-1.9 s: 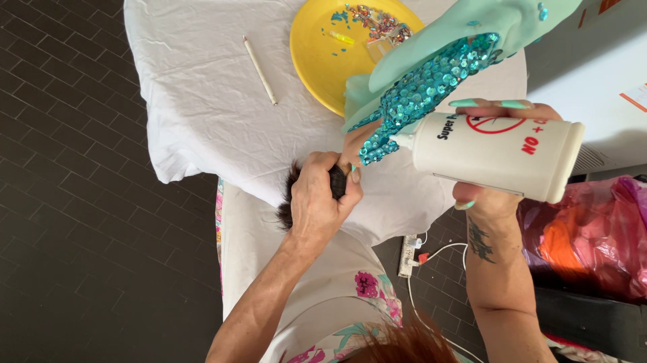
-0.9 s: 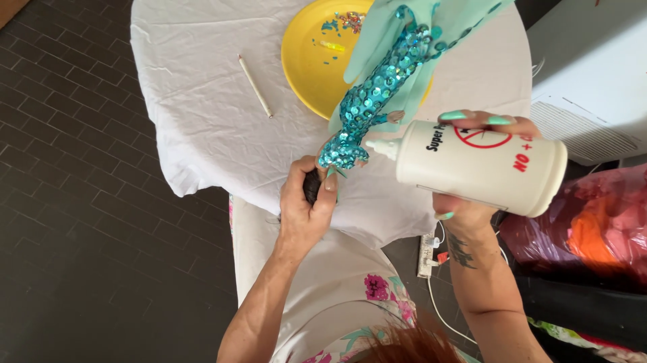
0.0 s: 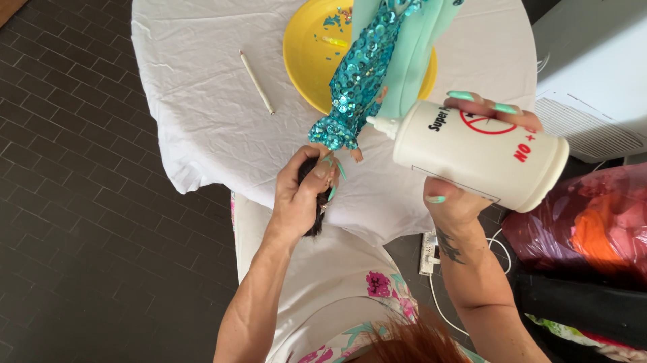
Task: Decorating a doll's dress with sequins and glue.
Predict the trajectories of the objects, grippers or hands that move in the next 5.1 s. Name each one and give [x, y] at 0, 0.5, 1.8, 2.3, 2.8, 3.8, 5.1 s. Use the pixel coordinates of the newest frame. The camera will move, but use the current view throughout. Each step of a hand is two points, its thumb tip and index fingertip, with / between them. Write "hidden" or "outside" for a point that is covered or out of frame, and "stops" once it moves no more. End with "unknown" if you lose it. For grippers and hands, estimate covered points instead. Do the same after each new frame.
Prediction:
doll in turquoise sequin dress: [354, 89] [361, 84] [365, 91] [361, 103] [365, 111] [368, 112] [375, 114]
white glue bottle: [475, 153] [455, 149] [499, 149] [480, 168] [466, 187] [468, 183] [477, 203]
left hand: [328, 163]/[329, 166] [332, 164]/[330, 169] [334, 169]/[332, 171] [329, 183]/[329, 180] [332, 190]/[330, 192] [336, 187]/[328, 195] [336, 190]/[339, 189]
right hand: [437, 193]/[501, 115] [414, 190]/[482, 114] [477, 202]/[518, 106] [484, 218]/[487, 130] [451, 240]/[483, 145] [451, 237]/[481, 143] [450, 254]/[500, 162]

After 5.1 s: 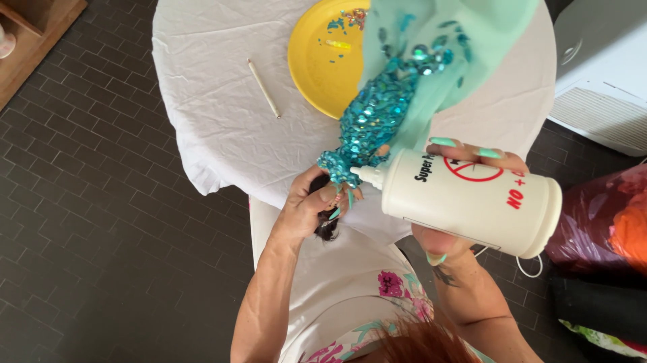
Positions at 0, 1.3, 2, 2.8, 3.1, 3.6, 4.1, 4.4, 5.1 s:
doll in turquoise sequin dress: [373, 115] [378, 119] [386, 121] [388, 117] [389, 115] [389, 119] [394, 117] [393, 117] [364, 95]
white glue bottle: [466, 201] [495, 205] [481, 200] [483, 204] [474, 202] [484, 206] [482, 199] [478, 200] [480, 189]
left hand: [337, 191]/[339, 190] [341, 189]/[345, 185] [346, 189]/[343, 185] [346, 187]/[342, 183] [345, 187]/[341, 184] [345, 185]/[341, 178] [345, 183]/[342, 173] [344, 183]/[341, 174] [337, 176]/[335, 178]
right hand: [438, 252]/[491, 159] [467, 258]/[529, 162] [455, 248]/[506, 157] [452, 252]/[511, 161] [444, 251]/[505, 163] [449, 253]/[518, 171] [447, 252]/[514, 159] [442, 249]/[508, 162] [439, 232]/[510, 155]

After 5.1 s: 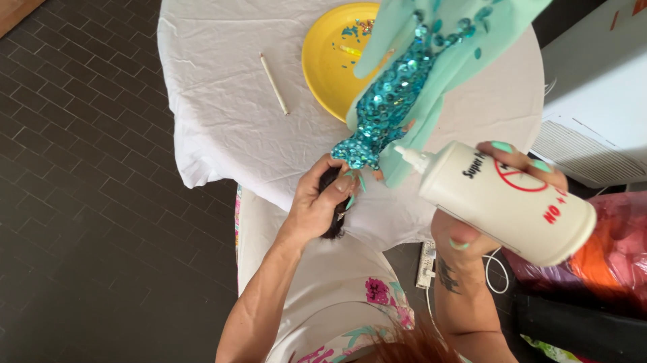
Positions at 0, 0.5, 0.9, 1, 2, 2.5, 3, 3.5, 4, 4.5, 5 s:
white glue bottle: [501, 200] [490, 194] [488, 197] [487, 197] [457, 202] [471, 203] [507, 201] [489, 195] [487, 198] [462, 203] [493, 202]
left hand: [349, 177]/[346, 180] [347, 174]/[347, 175] [343, 177]/[349, 178] [343, 178]/[349, 178] [342, 184]/[348, 180] [342, 181]/[348, 178] [343, 182]/[336, 190] [341, 181]/[338, 186] [345, 182]/[339, 189] [334, 184]/[339, 185] [343, 184]/[334, 195]
right hand: [460, 237]/[530, 171] [458, 229]/[521, 162] [455, 234]/[519, 166] [455, 234]/[518, 167] [423, 245]/[491, 171] [430, 256]/[498, 173] [481, 244]/[536, 169] [460, 237]/[514, 164] [458, 238]/[514, 165] [431, 245]/[502, 178] [464, 235]/[518, 171]

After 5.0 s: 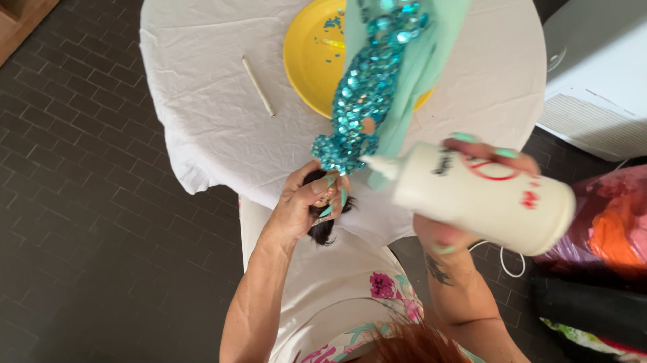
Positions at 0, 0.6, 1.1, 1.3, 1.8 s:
doll in turquoise sequin dress: [364, 97] [364, 91] [371, 87] [371, 82] [396, 79]
white glue bottle: [478, 196] [500, 182] [502, 179] [504, 175] [518, 170]
left hand: [331, 184]/[324, 194] [336, 171]/[333, 176] [341, 169]/[339, 170] [341, 167]/[338, 167] [351, 166]/[339, 154]
right hand: [449, 233]/[504, 159] [469, 231]/[540, 147] [471, 222]/[538, 139] [475, 218]/[542, 136] [487, 210]/[561, 136]

